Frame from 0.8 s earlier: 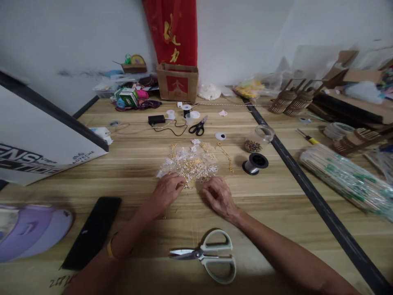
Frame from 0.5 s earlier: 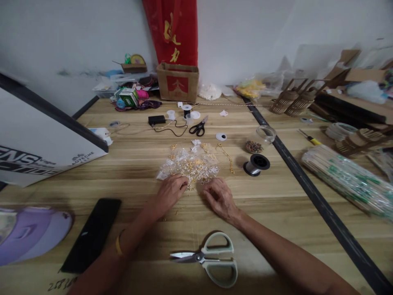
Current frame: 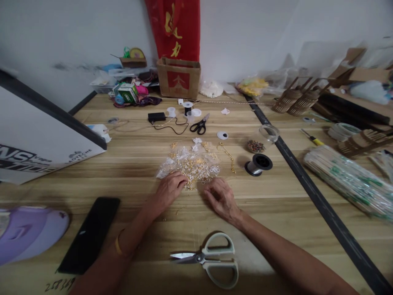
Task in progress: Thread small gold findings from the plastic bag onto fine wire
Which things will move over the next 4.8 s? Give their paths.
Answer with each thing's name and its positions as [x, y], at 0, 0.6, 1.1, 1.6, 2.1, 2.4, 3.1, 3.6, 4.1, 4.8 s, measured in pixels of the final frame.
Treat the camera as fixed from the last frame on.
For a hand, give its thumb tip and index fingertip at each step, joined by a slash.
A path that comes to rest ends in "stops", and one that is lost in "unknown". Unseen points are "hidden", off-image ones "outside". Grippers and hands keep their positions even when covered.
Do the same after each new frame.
fine wire: [202, 190] [203, 190] [203, 191] [203, 191] [200, 196] [199, 199] [202, 196] [207, 185] stops
small gold finding: hidden hidden hidden hidden hidden hidden hidden [198, 176] [195, 179] [194, 185]
left hand: [186, 181]/[188, 184] [184, 184]/[187, 185] [185, 183]/[187, 185] [187, 180]/[190, 179] [189, 181]/[192, 182] [194, 180]/[196, 183] [201, 177]/[200, 181] [195, 177]/[199, 177] [195, 180]/[196, 178] [194, 187]/[194, 186]
right hand: [207, 191]/[207, 194] [206, 192]/[206, 194] [206, 192]/[206, 195] [206, 192]/[206, 195] [203, 198]/[201, 200] [203, 200]/[200, 202] [206, 198]/[203, 199] [211, 186]/[211, 190] stops

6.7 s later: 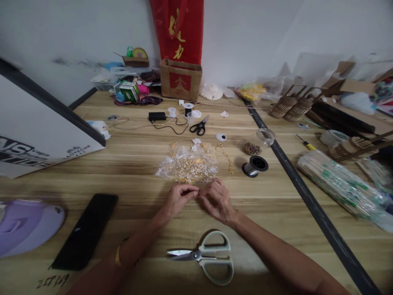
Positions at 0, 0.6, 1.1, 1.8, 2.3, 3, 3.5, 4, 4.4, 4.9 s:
fine wire: [200, 192] [200, 192] [200, 192] [199, 194] [199, 194] [201, 192] [204, 190] [202, 190] [198, 195] [195, 200]
left hand: [199, 194]/[200, 192] [198, 195]/[200, 193] [198, 195]/[200, 194] [197, 194]/[199, 195] [196, 195]/[198, 195] [195, 196]/[196, 199] [194, 199]/[196, 204] [192, 199]/[195, 204] [193, 196]/[195, 199] [193, 197]/[194, 200]
right hand: [203, 197]/[202, 198] [203, 196]/[202, 198] [202, 196]/[202, 198] [202, 197]/[202, 198] [201, 198]/[202, 199] [208, 192]/[205, 192] [213, 185]/[209, 185] [211, 187]/[207, 187] [202, 196]/[202, 196] [197, 201]/[198, 199]

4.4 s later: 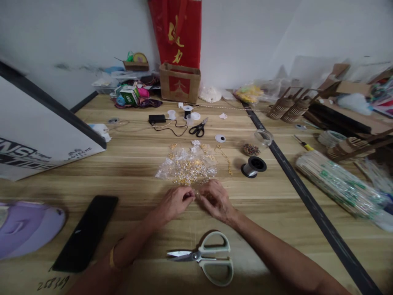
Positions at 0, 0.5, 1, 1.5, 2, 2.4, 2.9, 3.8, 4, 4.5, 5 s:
fine wire: [197, 196] [194, 200] [195, 199] [195, 198] [195, 196] [197, 195] [200, 190] stops
left hand: [192, 197]/[194, 200] [192, 198]/[194, 200] [192, 197]/[193, 200] [191, 197]/[193, 199] [189, 194]/[191, 197] [184, 184]/[185, 186] [185, 185]/[187, 187] [188, 187]/[190, 190] [188, 187]/[190, 190] [185, 187]/[189, 188] [191, 189]/[192, 191]
right hand: [202, 197]/[201, 196] [197, 202]/[198, 200] [198, 201]/[196, 200] [199, 199]/[197, 200] [199, 198]/[198, 199] [201, 196]/[199, 198] [204, 190]/[203, 193] stops

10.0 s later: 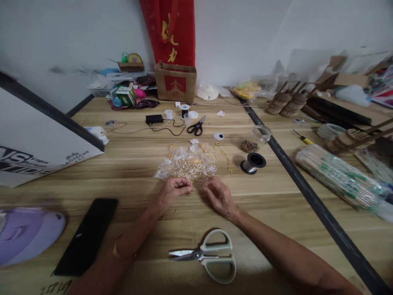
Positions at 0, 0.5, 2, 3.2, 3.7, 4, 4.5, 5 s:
fine wire: [201, 187] [201, 190] [200, 194] stops
right hand: [206, 189]/[204, 191] [205, 191]/[204, 194] [204, 195]/[202, 196] [202, 196]/[201, 198] [202, 197]/[201, 198] stops

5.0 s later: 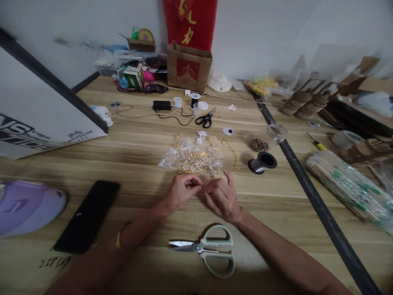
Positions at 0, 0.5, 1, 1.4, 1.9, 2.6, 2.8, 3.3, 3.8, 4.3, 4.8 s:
fine wire: [203, 188] [203, 189] [203, 189] [205, 187] [204, 189] [204, 189] [204, 189] [205, 188] [206, 187] [207, 175] [205, 172]
small gold finding: [201, 186] [202, 186] [202, 187] [203, 186] [202, 186] [203, 186] [202, 186] [203, 187] [205, 187] [196, 175] [192, 171]
left hand: [201, 187]/[201, 188] [201, 188]/[202, 188] [202, 188]/[202, 189] [202, 188]/[202, 188] [201, 187]/[201, 186] [201, 188]/[201, 187] [201, 188]/[201, 187] [204, 189]/[202, 187] [207, 189]/[203, 185] [196, 177]/[197, 177] [192, 172]/[192, 173]
right hand: [207, 193]/[205, 193] [207, 193]/[205, 192] [208, 192]/[206, 192] [208, 190]/[207, 190] [208, 192]/[207, 193] [208, 192]/[206, 192] [208, 193]/[206, 192] [209, 190]/[208, 190] [210, 189]/[208, 189] [217, 177]/[216, 180] [220, 174]/[218, 175]

